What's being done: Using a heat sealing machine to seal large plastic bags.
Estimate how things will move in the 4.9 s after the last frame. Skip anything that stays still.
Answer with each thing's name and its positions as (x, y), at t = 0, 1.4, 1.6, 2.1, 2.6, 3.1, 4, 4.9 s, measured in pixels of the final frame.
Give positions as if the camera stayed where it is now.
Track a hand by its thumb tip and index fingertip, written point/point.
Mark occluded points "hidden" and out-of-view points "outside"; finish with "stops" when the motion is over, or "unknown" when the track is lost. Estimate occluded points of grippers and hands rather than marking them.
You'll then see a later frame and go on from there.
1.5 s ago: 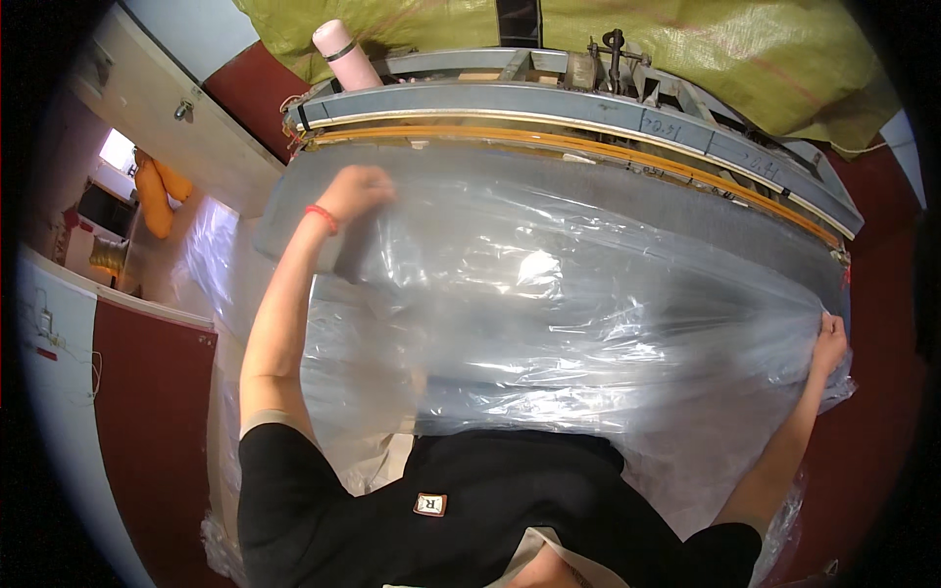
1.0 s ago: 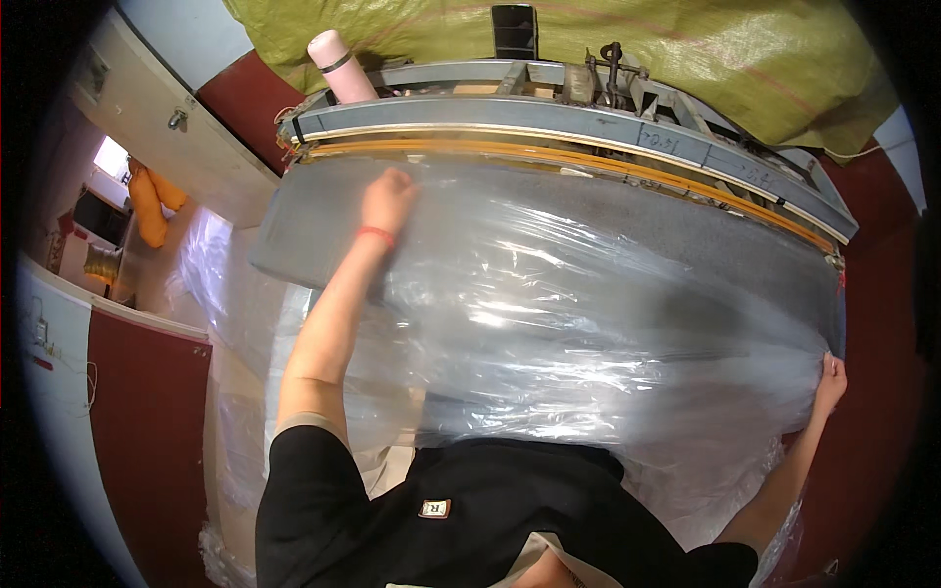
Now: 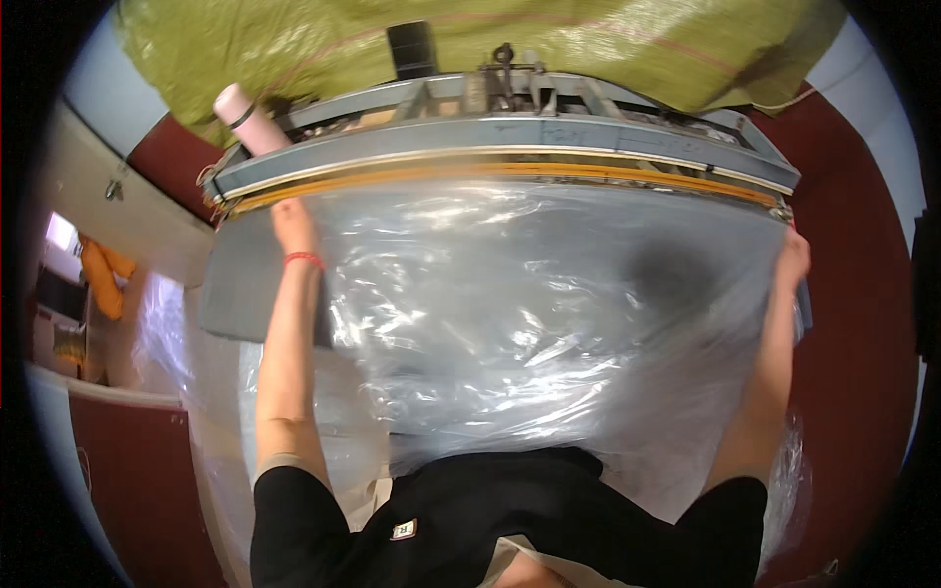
large clear plastic bag: (529, 316) (580, 334) (593, 348) (430, 329) (415, 390) (412, 402) (482, 410) (567, 324)
left hand: (298, 199)/(306, 210) (321, 374)/(315, 362) (480, 446)/(487, 425) (204, 366)/(207, 359) (379, 259)/(362, 235) (333, 265)/(325, 267) (271, 435)/(276, 427) (207, 247)/(200, 251)
right hand: (787, 234)/(788, 235) (790, 343)/(785, 343) (801, 324)/(806, 319) (535, 167)/(532, 150) (423, 222)/(421, 196) (358, 259)/(333, 222) (841, 383)/(840, 383) (794, 270)/(795, 280)

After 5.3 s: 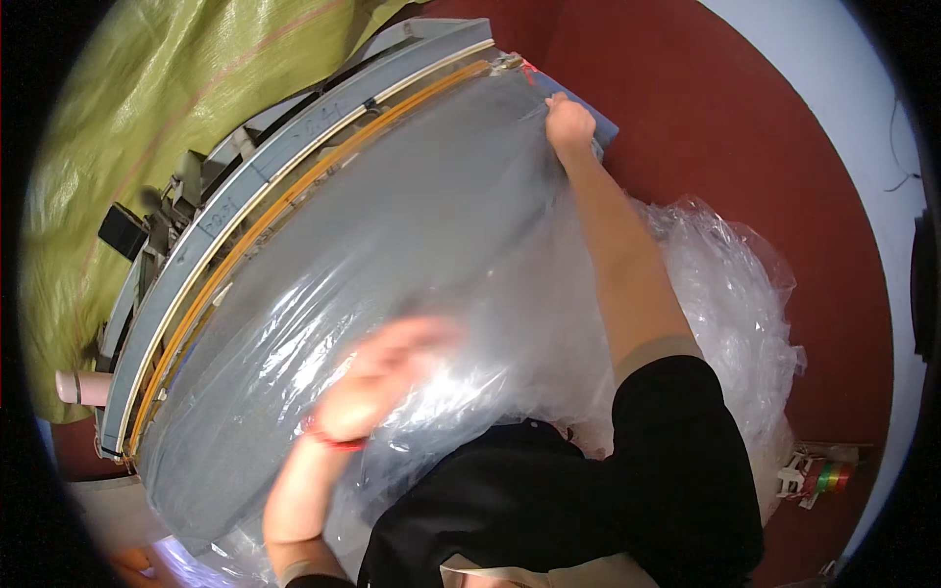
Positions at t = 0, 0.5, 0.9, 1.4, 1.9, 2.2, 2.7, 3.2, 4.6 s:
large clear plastic bag: (426, 294) (424, 309) (408, 368) (324, 459) (332, 402) (329, 396) (341, 390) (354, 359) (300, 420)
left hand: (418, 360)/(432, 325) (549, 362)/(549, 333) (369, 539)/(357, 511) unknown
right hand: (551, 102)/(560, 107) (548, 98)/(554, 101) (548, 98)/(555, 100) (553, 94)/(562, 94) (555, 91)/(564, 93) (564, 89)/(573, 93) (613, 92)/(602, 100) (533, 60)/(535, 67) (517, 40)/(526, 26)

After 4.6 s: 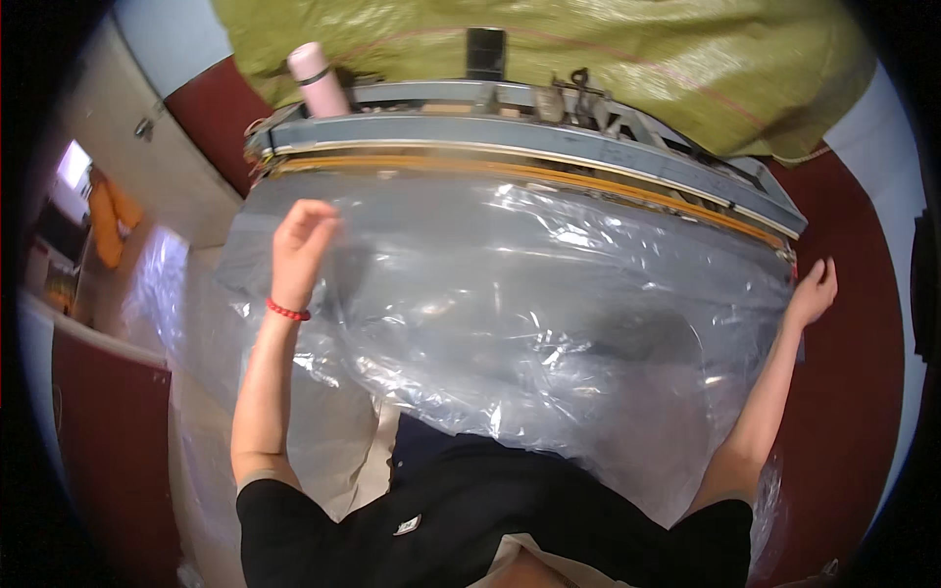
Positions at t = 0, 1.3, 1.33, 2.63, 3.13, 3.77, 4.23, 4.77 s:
large clear plastic bag: (529, 323) (530, 347) (542, 337) (645, 380) (535, 382) (493, 332) (511, 344) (536, 363)
left hand: (335, 221)/(334, 216) (249, 194)/(238, 188) (275, 207)/(262, 197) (621, 437)/(642, 455) (256, 352)/(250, 323) (345, 265)/(362, 222) (375, 274)/(373, 256) (377, 231)/(375, 225)
right hand: (818, 258)/(826, 253) (813, 339)/(812, 348) (808, 328)/(807, 338) (804, 325)/(804, 328) (803, 317)/(806, 323) (801, 315)/(803, 321) (804, 316)/(804, 323) (834, 342)/(830, 343)

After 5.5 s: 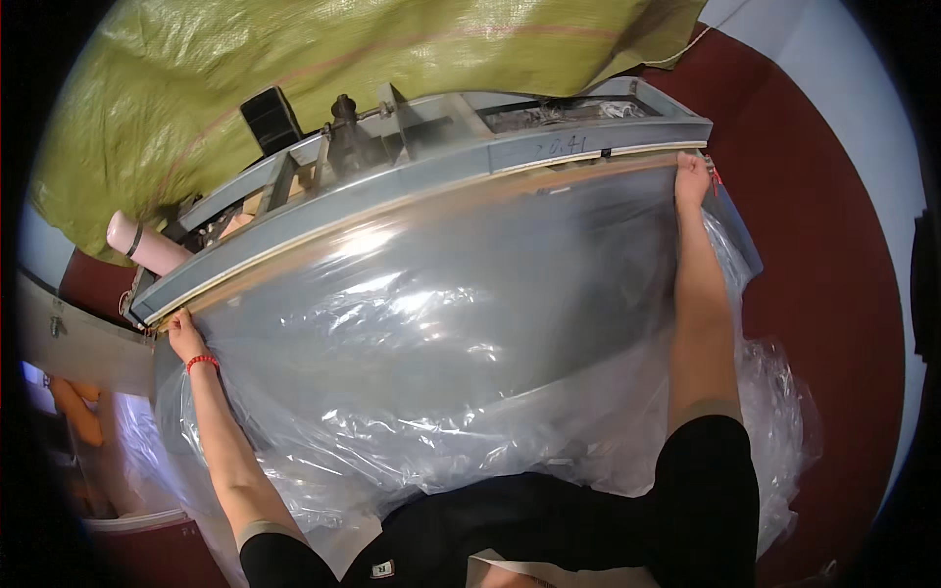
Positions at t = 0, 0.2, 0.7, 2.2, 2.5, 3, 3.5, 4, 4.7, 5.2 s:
large clear plastic bag: (456, 331) (455, 327) (447, 369) (438, 402) (445, 409) (535, 388) (534, 369) (562, 396) (452, 418) (442, 413)
left hand: (182, 308)/(185, 315) (180, 309)/(182, 316) (185, 334)/(186, 333) (103, 410)/(104, 412) (193, 366)/(182, 358) (247, 312)/(248, 302) (676, 418)/(691, 393) (504, 431)/(528, 403) (250, 502)/(257, 484) (271, 436)/(266, 432)
right hand: (681, 154)/(683, 159) (690, 156)/(692, 160) (717, 170)/(713, 170) (789, 256)/(785, 262) (756, 246)/(760, 250) (749, 236)/(750, 239) stops

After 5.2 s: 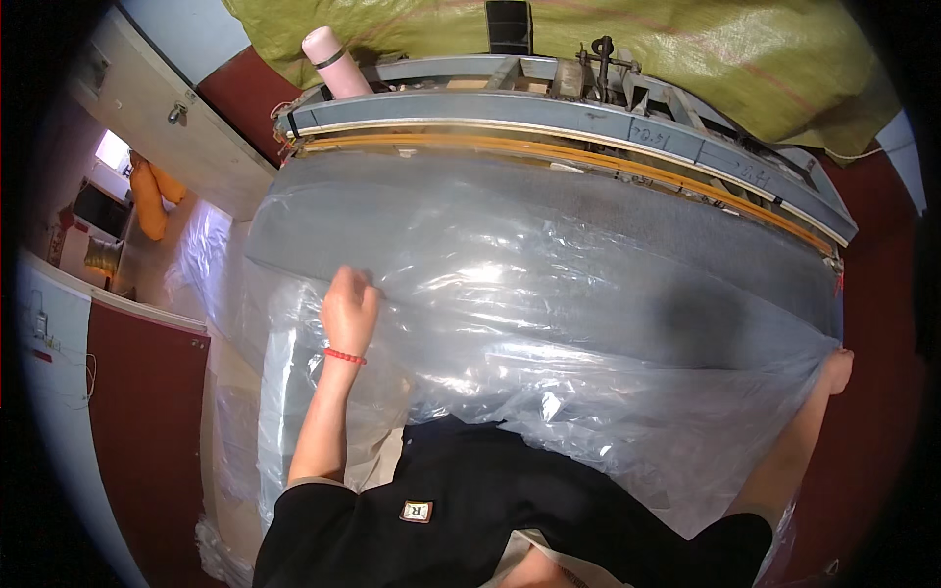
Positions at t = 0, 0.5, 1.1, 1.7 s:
large clear plastic bag: (544, 345) (554, 344) (572, 341) (589, 286)
left hand: (370, 285)/(367, 280) (457, 277)/(445, 232) (413, 188)/(410, 190) (337, 141)/(336, 151)
right hand: (843, 346)/(844, 354) (845, 344)/(844, 351) (873, 364)/(869, 365) (816, 237)/(815, 245)

